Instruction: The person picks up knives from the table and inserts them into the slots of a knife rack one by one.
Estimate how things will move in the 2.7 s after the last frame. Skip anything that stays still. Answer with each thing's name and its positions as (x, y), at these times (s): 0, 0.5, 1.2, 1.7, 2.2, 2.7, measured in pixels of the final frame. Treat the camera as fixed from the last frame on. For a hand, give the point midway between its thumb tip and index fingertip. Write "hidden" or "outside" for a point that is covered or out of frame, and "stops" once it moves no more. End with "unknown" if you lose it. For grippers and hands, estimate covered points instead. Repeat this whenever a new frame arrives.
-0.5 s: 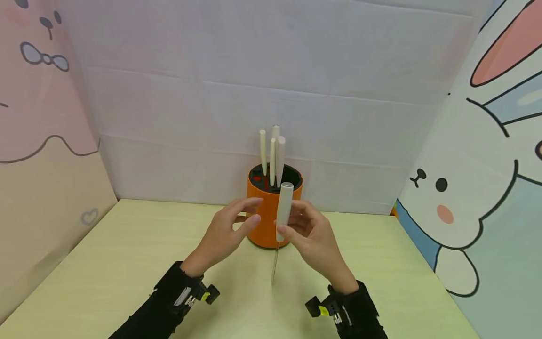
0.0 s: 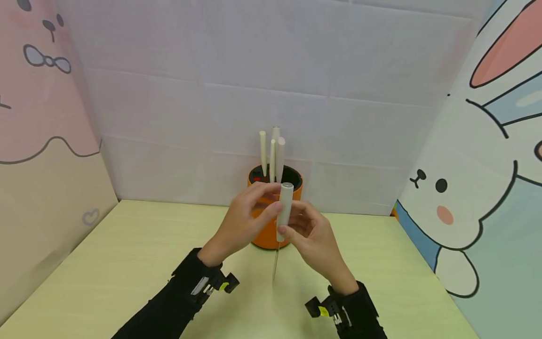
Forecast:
large kitchen knife with white handle: (280, 237) (280, 237) (281, 237) (281, 227) (278, 178) (277, 135)
left hand: (281, 197) (288, 200) (289, 198) (289, 183) (286, 129) (287, 82)
right hand: (280, 218) (279, 219) (281, 218) (286, 213) (299, 213) (299, 221)

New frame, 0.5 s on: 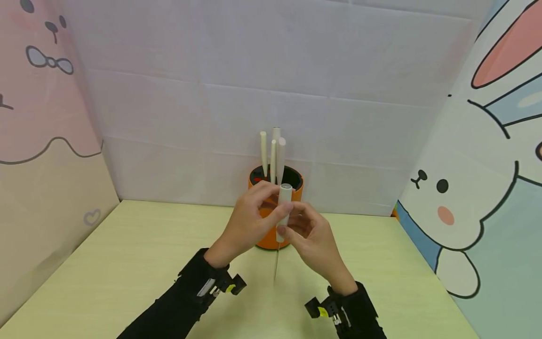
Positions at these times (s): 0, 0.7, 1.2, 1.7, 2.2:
large kitchen knife with white handle: (280, 237) (282, 237) (282, 227) (278, 179) (278, 136)
left hand: (289, 200) (289, 199) (290, 184) (286, 130) (287, 83)
right hand: (280, 219) (282, 218) (286, 213) (300, 213) (299, 221)

